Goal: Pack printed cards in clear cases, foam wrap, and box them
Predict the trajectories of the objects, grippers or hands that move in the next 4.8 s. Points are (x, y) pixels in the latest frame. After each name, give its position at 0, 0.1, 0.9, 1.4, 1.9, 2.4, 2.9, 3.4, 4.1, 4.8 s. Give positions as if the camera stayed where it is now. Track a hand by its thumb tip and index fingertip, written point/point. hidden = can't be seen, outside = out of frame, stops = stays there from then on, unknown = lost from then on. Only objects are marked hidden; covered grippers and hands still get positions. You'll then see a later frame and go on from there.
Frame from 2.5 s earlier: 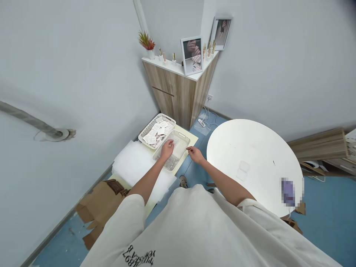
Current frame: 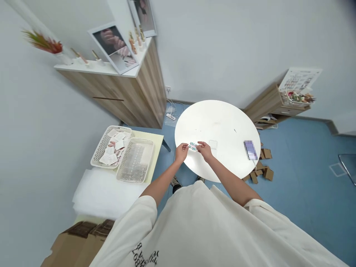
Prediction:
clear plastic hinged case: (213, 147) (213, 147) (213, 147) (213, 147) (213, 149) (214, 149) (213, 150) (213, 150) (211, 150) (197, 144)
small printed card: (193, 147) (199, 148) (216, 153) (214, 152) (214, 152) (215, 149) (214, 150) (213, 150) (211, 150) (197, 144)
left hand: (189, 146)/(189, 145) (196, 148)/(195, 147) (213, 158)/(211, 153) (211, 155)/(209, 150) (212, 147)/(209, 141) (213, 147)/(213, 142) (211, 157)/(212, 151) (210, 164)/(213, 158) (206, 162)/(211, 157) (191, 160)/(194, 153)
right hand: (196, 146)/(198, 143) (204, 147)/(205, 145) (220, 155)/(219, 153) (222, 153)/(218, 151) (221, 145)/(219, 143) (225, 143)/(221, 143) (219, 157)/(217, 151) (219, 164)/(216, 154) (217, 163)/(214, 153) (202, 160)/(202, 151)

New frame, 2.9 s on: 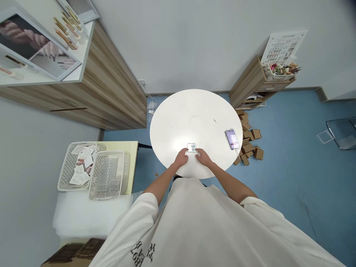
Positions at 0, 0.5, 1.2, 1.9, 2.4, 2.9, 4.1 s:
clear plastic hinged case: (191, 148) (191, 147) (190, 147) (174, 143) stops
small printed card: (192, 148) (192, 147) (190, 147) (174, 143) stops
left hand: (187, 157)/(189, 150) (187, 165)/(191, 157) (184, 162)/(189, 156) (168, 163)/(171, 154) (165, 178)/(167, 168) (147, 208)/(147, 196) (116, 233)/(118, 218)
right hand: (197, 155)/(195, 148) (198, 161)/(195, 151) (195, 161)/(193, 151) (180, 161)/(180, 151) (180, 173)/(179, 164) (162, 200)/(159, 191) (123, 226)/(124, 218)

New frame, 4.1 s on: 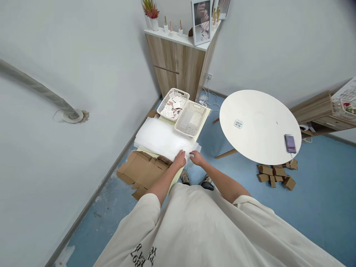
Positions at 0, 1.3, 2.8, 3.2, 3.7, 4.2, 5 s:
clear plastic hinged case: (238, 124) (238, 124) (238, 124) (238, 124) (238, 124) (240, 124) (258, 136)
small printed card: (238, 124) (238, 124) (238, 124) (238, 124) (238, 124) (240, 124) (258, 136)
white foam sheet: (166, 141) (180, 147) (267, 126) (263, 125) stops
left hand: (184, 159)/(186, 151) (210, 167)/(214, 165) (255, 133)/(253, 131) (249, 139)/(248, 136) (242, 129)/(243, 126) (240, 124)/(243, 122) (256, 138)/(259, 134)
right hand: (191, 157)/(189, 153) (209, 149)/(208, 151) (274, 136)/(272, 136) (264, 142)/(261, 138) (254, 141)/(256, 135) (256, 138)/(258, 135) (265, 150)/(260, 145)

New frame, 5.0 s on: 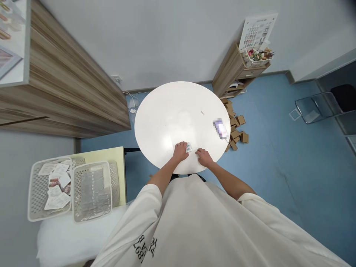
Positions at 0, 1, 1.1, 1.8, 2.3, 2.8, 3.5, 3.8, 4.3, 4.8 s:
left hand: (187, 153)/(188, 146) (176, 160)/(182, 150) (177, 160)/(182, 151) (178, 147)/(177, 148) (185, 152)/(188, 144) (188, 152)/(187, 149) (185, 154)/(187, 143) (187, 157)/(187, 146) (186, 150)/(185, 148) (182, 143)/(182, 140)
right hand: (200, 158)/(196, 153) (199, 149)/(199, 149) (199, 147)/(200, 148) (194, 151)/(189, 147) (194, 151)/(189, 147) (193, 150)/(190, 149) (192, 150)/(189, 144) (193, 155)/(188, 149) (192, 149)/(189, 147) (194, 142)/(196, 136)

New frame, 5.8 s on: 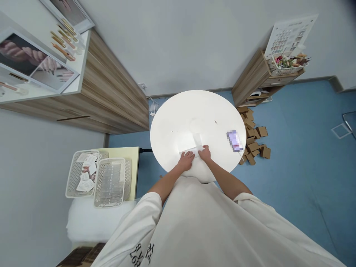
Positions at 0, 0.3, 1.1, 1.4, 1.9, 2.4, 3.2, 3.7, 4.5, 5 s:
white foam sheet: (190, 145) (188, 145) (187, 147) (187, 147) (191, 144) (191, 145) (193, 150) (193, 148) (185, 148) (166, 147)
left hand: (190, 163)/(196, 156) (188, 163)/(194, 157) (184, 157)/(181, 157) (185, 156)/(181, 155) (193, 155)/(193, 152) (190, 159)/(194, 150) (193, 165)/(195, 156) (191, 160)/(190, 150) (183, 161)/(182, 150) (162, 161)/(162, 149)
right hand: (200, 152)/(202, 147) (196, 154)/(194, 148) (195, 152)/(194, 151) (197, 156)/(194, 151) (199, 156)/(195, 150) (198, 159)/(194, 153) (198, 161)/(196, 158) (196, 148)/(196, 145) (187, 154)/(187, 148) (169, 157)/(165, 148)

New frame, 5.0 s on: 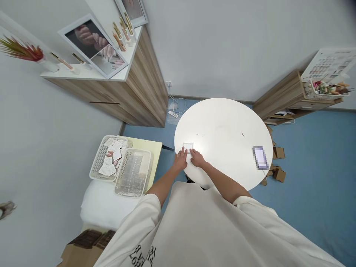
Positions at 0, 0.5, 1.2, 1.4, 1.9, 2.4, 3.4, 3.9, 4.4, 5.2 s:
flat brown cardboard box blank: (80, 257) (80, 257) (80, 257) (80, 257) (80, 257) (80, 257) (96, 255) (87, 265) outside (154, 191)
left hand: (185, 162)/(187, 150) (185, 161)/(188, 150) (204, 198)/(202, 185) (198, 209)/(194, 195) (149, 255)/(144, 244) outside outside outside outside (151, 244)/(147, 226)
right hand: (193, 160)/(190, 150) (197, 163)/(196, 152) (214, 195)/(212, 185) (209, 202)/(206, 192) (161, 234)/(155, 224) outside outside/(109, 259) outside outside (177, 213)/(167, 205)

